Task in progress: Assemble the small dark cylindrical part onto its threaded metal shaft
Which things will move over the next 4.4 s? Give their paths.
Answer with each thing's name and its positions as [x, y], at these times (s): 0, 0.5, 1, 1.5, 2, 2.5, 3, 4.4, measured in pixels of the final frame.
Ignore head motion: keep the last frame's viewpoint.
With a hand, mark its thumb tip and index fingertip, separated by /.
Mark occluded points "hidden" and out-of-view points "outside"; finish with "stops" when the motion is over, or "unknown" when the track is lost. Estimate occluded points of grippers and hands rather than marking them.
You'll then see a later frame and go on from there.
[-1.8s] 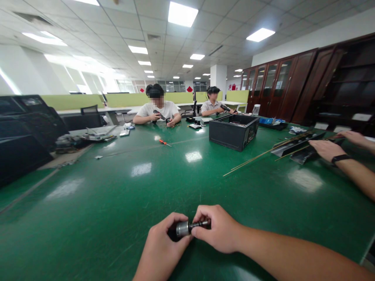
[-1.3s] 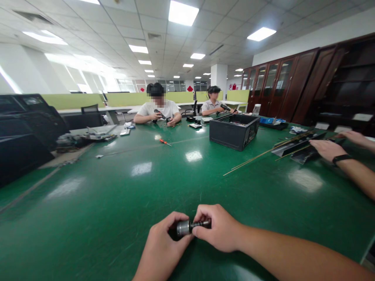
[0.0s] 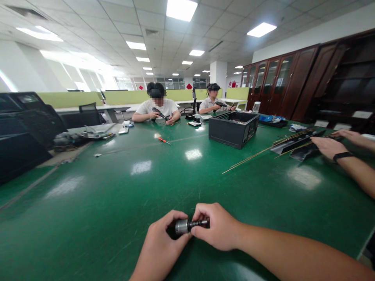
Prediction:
right hand: [194, 233]/[196, 228] [191, 241]/[197, 228] [191, 243]/[195, 229] [195, 232]/[196, 227] [193, 230]/[196, 226] [194, 229]/[197, 226] [195, 230]/[197, 226] [194, 233]/[196, 226]

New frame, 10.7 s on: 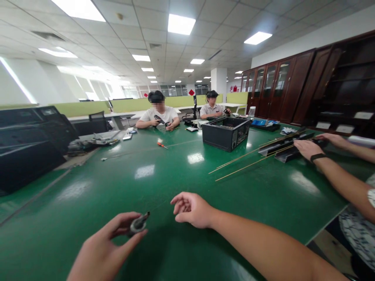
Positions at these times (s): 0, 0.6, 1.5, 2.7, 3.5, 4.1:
right hand: [176, 223]/[172, 207] [183, 218]/[177, 207] [177, 220]/[176, 215] stops

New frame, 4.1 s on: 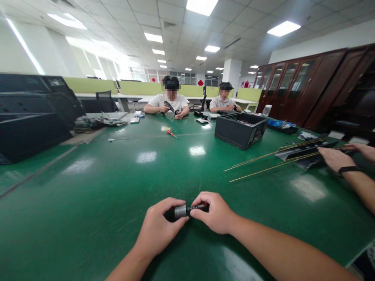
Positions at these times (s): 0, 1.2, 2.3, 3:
right hand: [192, 214]/[192, 212] [194, 212]/[194, 211] [196, 210]/[196, 209] [197, 208]/[198, 208]

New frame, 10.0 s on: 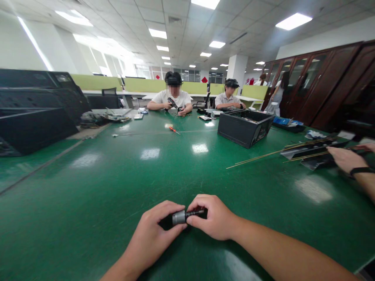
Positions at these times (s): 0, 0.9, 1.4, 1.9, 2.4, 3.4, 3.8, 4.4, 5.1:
left hand: [184, 222]/[187, 212] [183, 222]/[184, 212] [182, 221]/[184, 210] [182, 221]/[183, 211] [181, 221]/[183, 211] [180, 220]/[183, 209] [180, 220]/[182, 210] [179, 220]/[182, 209] [177, 218]/[180, 207]
right hand: [189, 221]/[188, 217] [189, 219]/[189, 217] [190, 219]/[190, 216] [190, 219]/[190, 216] [191, 218]/[191, 215] [190, 217]/[190, 215] [190, 218]/[190, 215] [190, 215]/[190, 213] [193, 213]/[191, 212]

